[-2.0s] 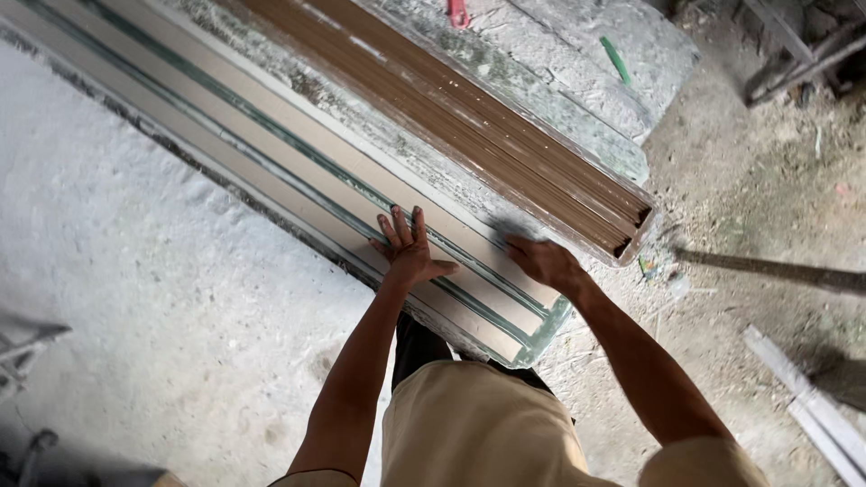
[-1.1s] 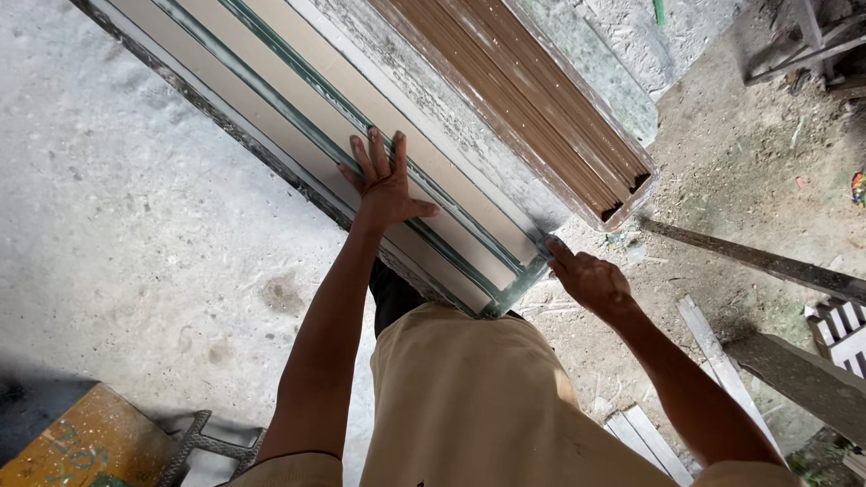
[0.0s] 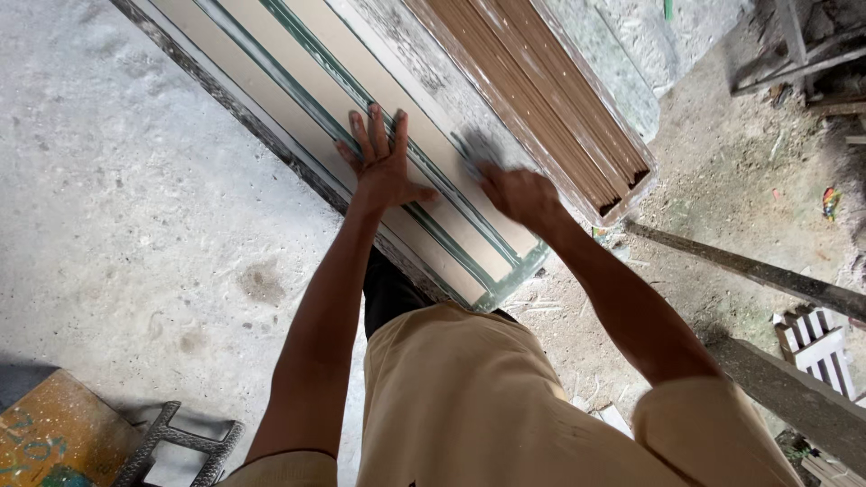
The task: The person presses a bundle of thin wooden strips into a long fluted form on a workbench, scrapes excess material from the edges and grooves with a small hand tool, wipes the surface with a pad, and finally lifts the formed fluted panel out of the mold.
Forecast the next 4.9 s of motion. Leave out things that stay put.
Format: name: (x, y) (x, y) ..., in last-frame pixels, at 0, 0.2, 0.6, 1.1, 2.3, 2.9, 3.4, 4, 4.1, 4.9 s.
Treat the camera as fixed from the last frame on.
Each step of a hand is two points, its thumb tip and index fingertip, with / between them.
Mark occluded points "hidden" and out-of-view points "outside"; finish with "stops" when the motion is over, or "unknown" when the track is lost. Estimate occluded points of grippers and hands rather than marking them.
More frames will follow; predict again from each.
small metal scraper: (474, 165) (517, 201) (472, 137) (402, 82) (387, 51) (376, 32) (363, 22) outside (389, 47) outside
left hand: (439, 198)/(398, 109) (442, 202)/(402, 116) (442, 198)/(405, 115) (442, 199)/(405, 114) (448, 199)/(415, 123) (383, 139)/(311, 54) (389, 146)/(321, 65) (393, 153)/(326, 72) (396, 150)/(328, 70) (402, 152)/(328, 71)
right hand: (481, 183)/(481, 167) (517, 218)/(517, 196) (478, 157)/(480, 138) (408, 100)/(411, 85) (392, 70)/(404, 63) (381, 50)/(392, 44) (366, 33)/(378, 27) outside (390, 70)/(400, 61) outside

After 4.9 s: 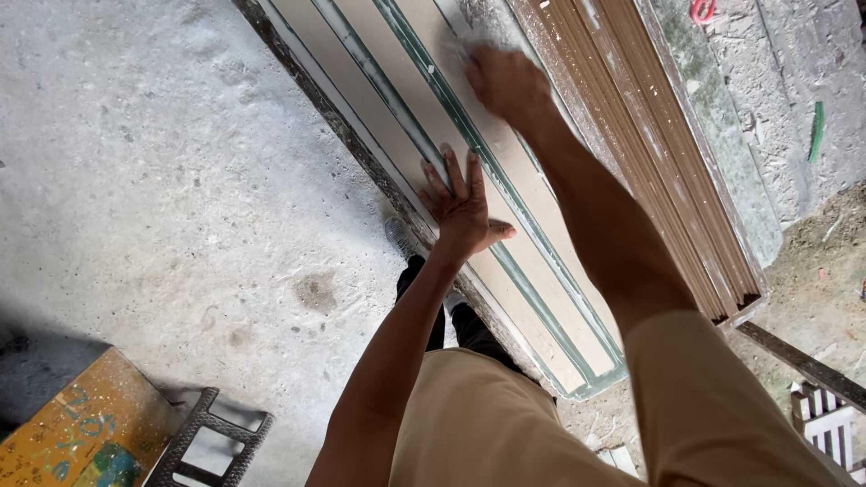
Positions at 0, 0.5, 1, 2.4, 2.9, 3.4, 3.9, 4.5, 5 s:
small metal scraper: (464, 53) (475, 45) (599, 262) (539, 244) (523, 187) (535, 211) (555, 227) (612, 322) (567, 252)
left hand: (516, 234)/(466, 156) (523, 236)/(472, 159) (514, 216)/(467, 148) (525, 280)/(485, 203) (529, 285)/(487, 204) (539, 283)/(497, 207) (544, 286)/(502, 212) (542, 283)/(498, 210) (530, 270)/(485, 207)
right hand: (464, 64)/(471, 53) (481, 63)/(483, 56) (596, 271)/(598, 251) (547, 265)/(547, 251) (522, 213)/(529, 206) (534, 232)/(537, 216) (548, 239)/(550, 221) (616, 337)/(614, 313) (571, 270)/(570, 252)

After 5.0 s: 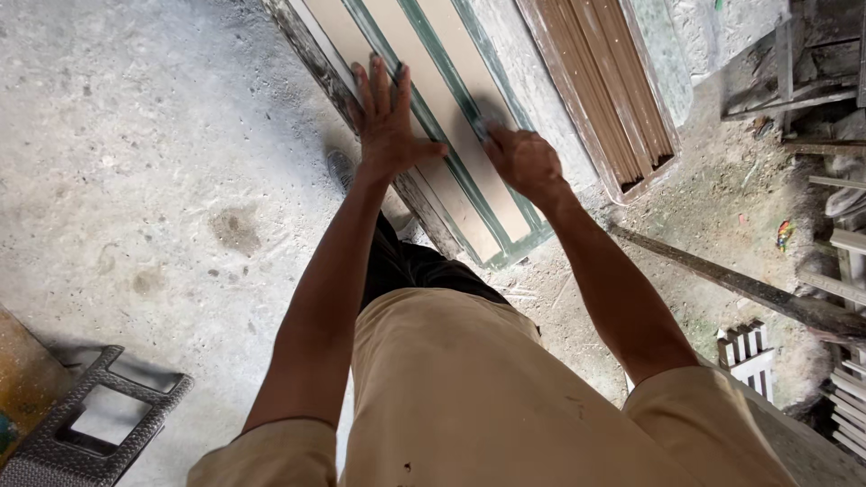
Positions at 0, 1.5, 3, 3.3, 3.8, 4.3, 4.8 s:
small metal scraper: (486, 129) outside outside (532, 256) (498, 278) (446, 196) (409, 123)
left hand: (448, 150)/(393, 63) (397, 144)/(377, 91) (342, 60)/(333, 18) (335, 98)/(319, 90) (398, 164)/(395, 120) (386, 156)/(385, 111) (383, 155)/(388, 119)
right hand: (489, 147)/(489, 132) (356, 2)/outside outside (526, 261)/(532, 249) (492, 297)/(496, 271) (441, 213)/(445, 183) (415, 147)/(428, 137)

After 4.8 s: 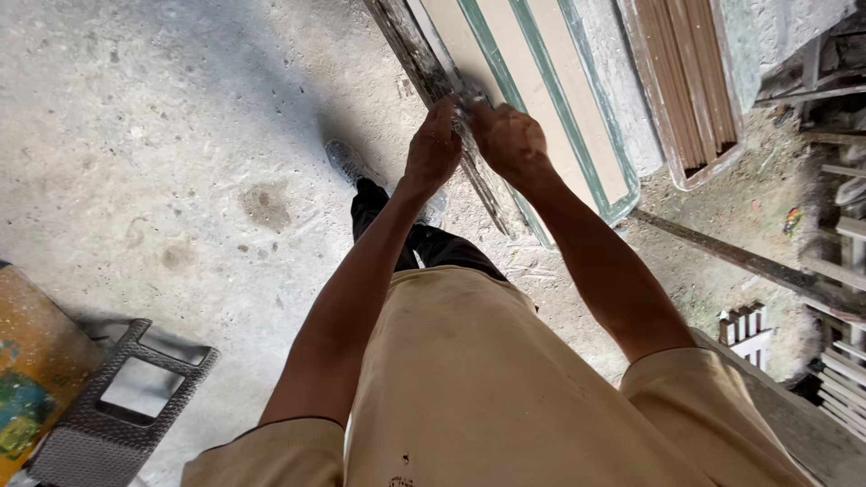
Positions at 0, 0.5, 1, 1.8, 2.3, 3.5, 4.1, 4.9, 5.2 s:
small metal scraper: (472, 103) (460, 55) (493, 128) (433, 23) (446, 54) outside outside outside outside
left hand: (446, 136)/(453, 99) (433, 100)/(426, 53) (426, 81)/(416, 31) (375, 1)/outside outside outside outside outside outside
right hand: (478, 127)/(489, 118) (454, 68)/(469, 67) (489, 143)/(495, 114) (433, 48)/(439, 19) (434, 71)/(441, 37) outside outside outside outside

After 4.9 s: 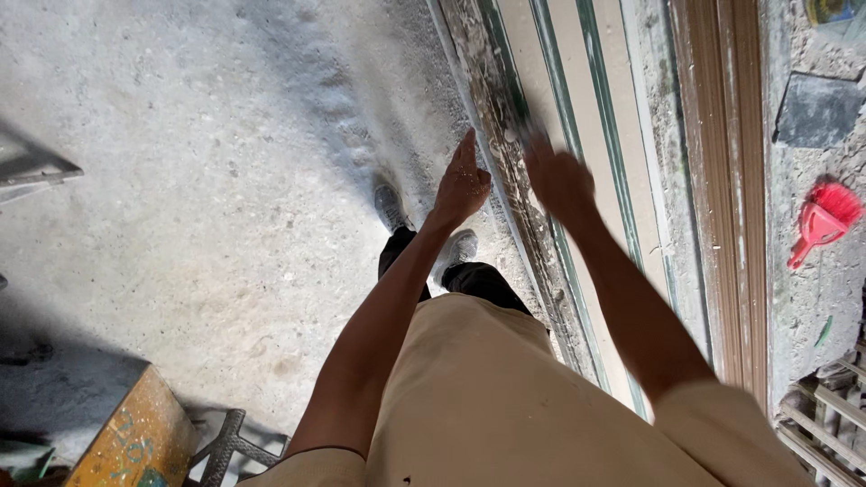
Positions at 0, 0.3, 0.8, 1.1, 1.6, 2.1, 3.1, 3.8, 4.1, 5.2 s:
small metal scraper: (530, 133) (515, 88) (576, 335) (608, 340) (549, 255) (564, 286) (600, 294) (600, 293) (538, 67) (565, 117)
left hand: (480, 169)/(470, 121) (483, 164)/(473, 114) (518, 185)/(511, 141) (547, 197)/(523, 152) (519, 197)/(521, 147) (510, 186)/(508, 146) (556, 167)/(500, 135) (542, 167)/(501, 145) (543, 171)/(505, 149) (459, 117)/(448, 98)
right hand: (524, 142)/(536, 112) (515, 90)/(523, 85) (573, 356)/(583, 340) (604, 363)/(619, 343) (548, 278)/(552, 245) (560, 303)/(565, 276) (596, 313)/(599, 296) (592, 296)/(600, 267) (534, 83)/(546, 78) (556, 131)/(567, 106)

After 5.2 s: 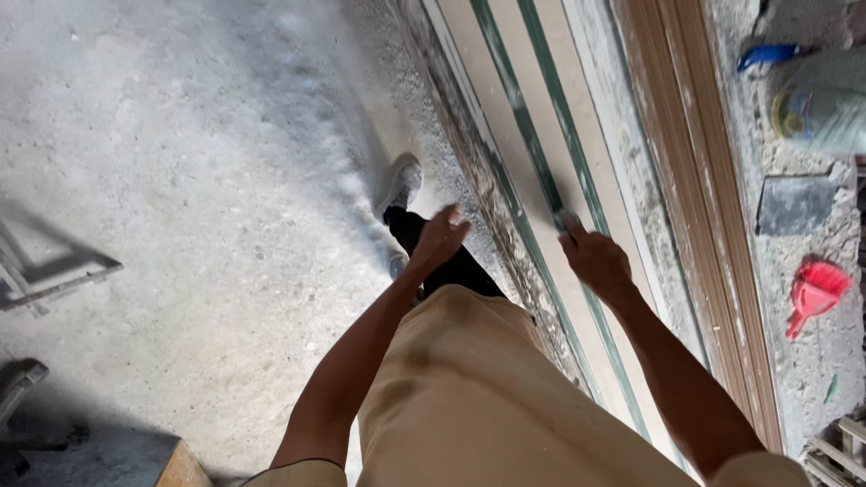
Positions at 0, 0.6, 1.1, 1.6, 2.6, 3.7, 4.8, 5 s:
small metal scraper: (566, 221) (536, 170) (514, 203) (455, 27) (491, 139) hidden outside outside
left hand: (470, 221)/(459, 201) (443, 110)/(426, 85) (440, 73)/(414, 50) (430, 50)/(410, 42) (397, 2)/(395, 14) outside/(400, 10) outside outside
right hand: (558, 235)/(567, 210) (529, 179)/(538, 181) (513, 221)/(522, 211) (447, 48)/(451, 26) (485, 158)/(491, 129) unknown

